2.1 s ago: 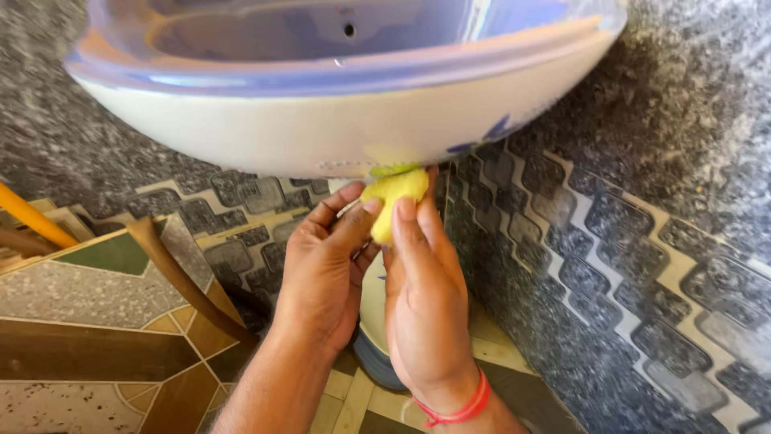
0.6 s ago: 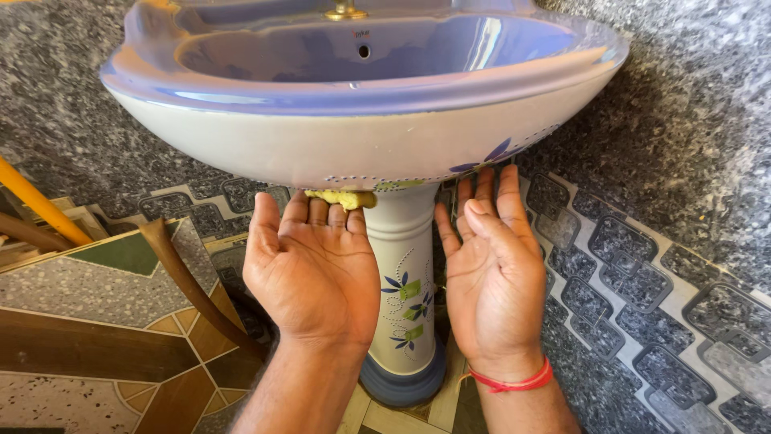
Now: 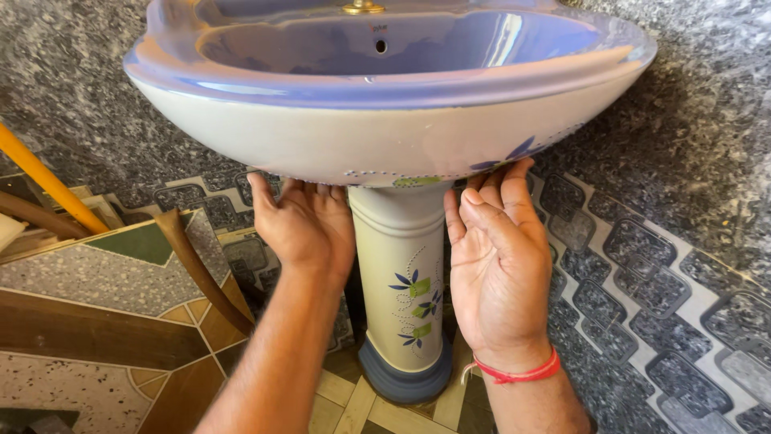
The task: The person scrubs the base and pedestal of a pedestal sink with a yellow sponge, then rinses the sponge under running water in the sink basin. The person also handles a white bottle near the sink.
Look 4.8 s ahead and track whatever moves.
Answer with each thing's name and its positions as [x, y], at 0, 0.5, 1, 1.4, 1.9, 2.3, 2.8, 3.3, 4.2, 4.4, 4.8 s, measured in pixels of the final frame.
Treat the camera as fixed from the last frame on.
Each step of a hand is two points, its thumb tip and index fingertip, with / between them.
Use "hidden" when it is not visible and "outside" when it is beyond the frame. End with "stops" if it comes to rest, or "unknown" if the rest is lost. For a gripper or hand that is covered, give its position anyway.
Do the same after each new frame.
yellow sponge: [337, 188] [327, 185] [246, 184] [179, 184] [370, 40] [415, 55] [441, 61] [447, 53] [443, 61] [433, 45] [403, 61]
left hand: [247, 172]/[309, 146] [246, 193]/[302, 146] [247, 162]/[266, 150] [181, 189]/[153, 157] [326, 29]/outside [387, 25]/outside [418, 34]/outside [425, 37]/[418, 9] [421, 49]/[426, 25] [420, 23]/[416, 15] [396, 24]/[384, 19]
right hand: [479, 199]/[497, 130] [471, 199]/[497, 129] [494, 201]/[500, 136] [729, 191]/[676, 163] [453, 60]/[459, 59] [440, 67]/[431, 18] [457, 71]/[448, 83] [469, 61]/[470, 84] [465, 72]/[466, 69] [455, 61]/[454, 65] [423, 80]/[427, 95]

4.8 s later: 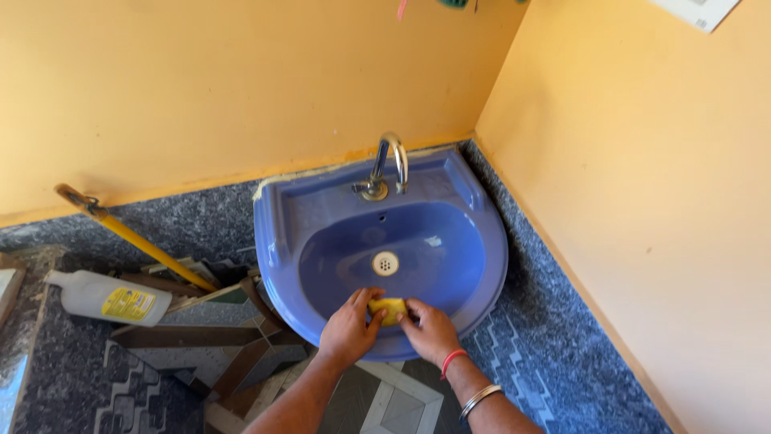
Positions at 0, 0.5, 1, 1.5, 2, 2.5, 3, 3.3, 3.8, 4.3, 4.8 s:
yellow sponge: [388, 310] [379, 309] [377, 297] [411, 244] [422, 235] [409, 229] [397, 226] [400, 216] stops
chrome tap handle: [360, 188] [360, 188] [360, 188] [360, 188] [360, 188] [356, 172] [355, 166] [365, 156] stops
left hand: [385, 310]/[381, 291] [370, 312]/[369, 298] [371, 295]/[367, 281] [375, 234]/[366, 225] [370, 199]/[341, 184] [372, 181]/[356, 178] [350, 170]/[343, 193] [360, 179]/[357, 196] [393, 207]/[394, 212] [384, 205]/[391, 218] [395, 214]/[378, 212]
right hand: [397, 315]/[401, 308] [384, 320]/[387, 301] [385, 296]/[384, 290] [411, 236]/[410, 238] [420, 223]/[415, 224] [415, 216]/[408, 219] [406, 212]/[394, 212] [402, 202]/[397, 204] [408, 202]/[401, 203] [404, 202]/[398, 205] [403, 209]/[400, 200]

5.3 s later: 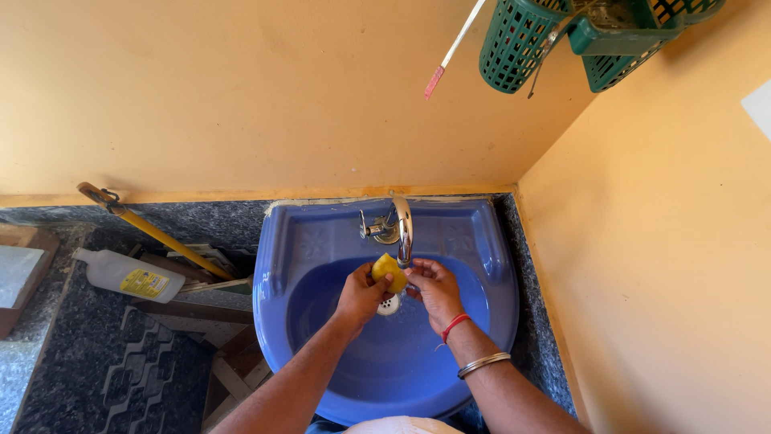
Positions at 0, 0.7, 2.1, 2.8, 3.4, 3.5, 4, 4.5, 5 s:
yellow sponge: [389, 272] [399, 284] [397, 272] [401, 272] [401, 279] [400, 272] [403, 275] [407, 269] [410, 270]
left hand: [391, 273]/[386, 266] [390, 278]/[388, 274] [391, 270]/[386, 258] [393, 267]/[390, 256] [392, 270]/[391, 262] [392, 268]/[391, 262] [394, 267]/[392, 260] [397, 264]/[395, 258] [399, 260]/[397, 258]
right hand: [407, 272]/[404, 266] [400, 270]/[392, 271] [407, 269]/[397, 271] [412, 266]/[399, 270] [411, 271]/[400, 274] [411, 272]/[400, 275] [412, 269]/[402, 273] [418, 269]/[408, 271] [424, 270]/[415, 270]

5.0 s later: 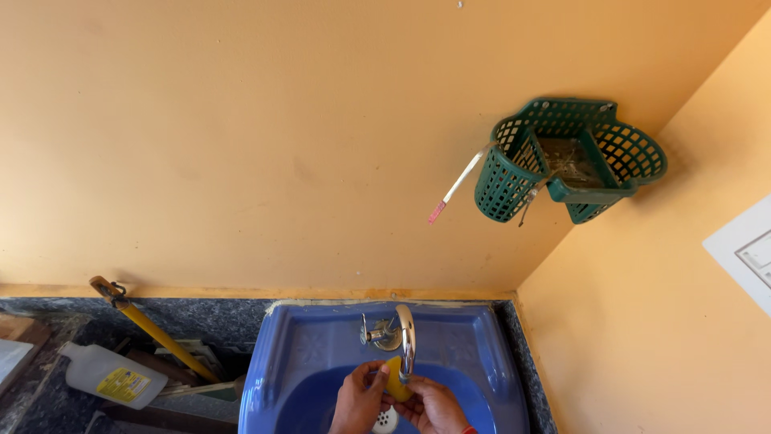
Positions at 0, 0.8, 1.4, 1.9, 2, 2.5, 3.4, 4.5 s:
chrome tap handle: [365, 333] [365, 333] [365, 333] [365, 333] [365, 333] [352, 322] [349, 331] [330, 337]
left hand: [387, 368]/[384, 367] [382, 367]/[375, 363] [377, 370]/[376, 366] [385, 373]/[390, 364] [373, 362]/[379, 355] [374, 324]/[372, 315] [350, 350]/[353, 321] [345, 370]/[345, 326]
right hand: [410, 379]/[401, 379] [396, 369]/[389, 366] [397, 367]/[386, 366] [400, 351]/[383, 365] [402, 352]/[380, 367] [402, 351]/[383, 363] [420, 353]/[393, 368] [397, 366]/[396, 388]

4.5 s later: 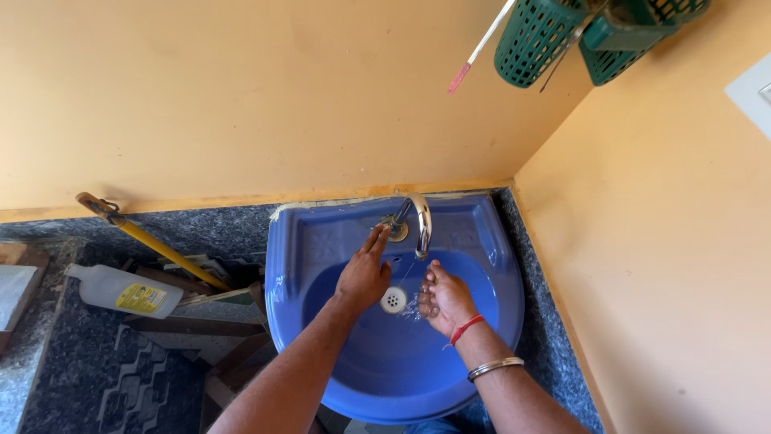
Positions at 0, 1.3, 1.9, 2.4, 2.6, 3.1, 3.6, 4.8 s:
yellow sponge: hidden [431, 276] [400, 284] [405, 272] [407, 268] [408, 278] [408, 290] hidden
chrome tap handle: [379, 228] [397, 230] stops
left hand: [386, 265]/[384, 227] [438, 286]/[415, 257] [381, 255]/[406, 276] [397, 256]/[410, 258] [399, 257]/[407, 249] [410, 263]/[397, 238] [399, 277]/[409, 276] [395, 272]/[391, 281]
right hand: [433, 263]/[434, 280] [457, 250]/[421, 274] [438, 263]/[423, 272] [432, 263]/[420, 270] [432, 263]/[422, 268] [410, 280]/[409, 267] [415, 280]/[412, 274] [407, 280]/[410, 282]

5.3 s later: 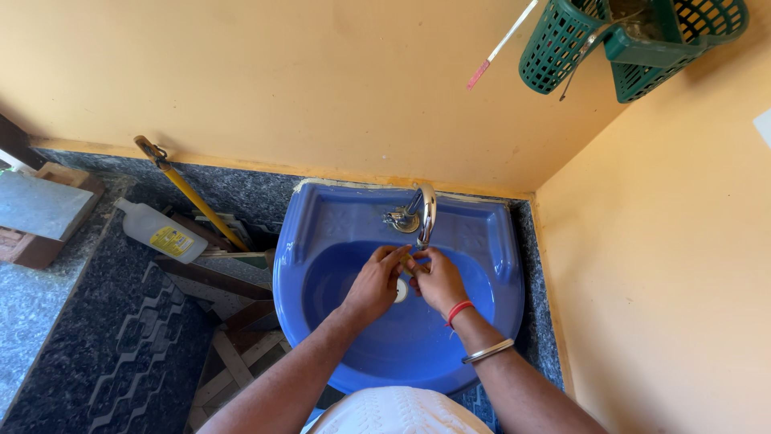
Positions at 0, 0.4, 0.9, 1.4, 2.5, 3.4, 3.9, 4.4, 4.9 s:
yellow sponge: hidden [409, 265] [420, 251] [412, 258] [414, 263] [417, 256] [423, 265] [428, 264] [418, 262]
left hand: [398, 270]/[408, 244] [401, 267]/[403, 248] [419, 262]/[417, 242] [413, 270]/[415, 245] [426, 275]/[423, 247] [416, 252]/[416, 256] [419, 251]/[421, 269] [422, 257]/[430, 249] [421, 273]/[421, 249]
right hand: [408, 261]/[413, 262] [417, 267]/[410, 263] [419, 260]/[410, 263] [422, 255]/[413, 271] [426, 250]/[414, 264] [429, 252]/[417, 260] [416, 271]/[417, 253] [427, 262]/[428, 257] [420, 258]/[412, 266]

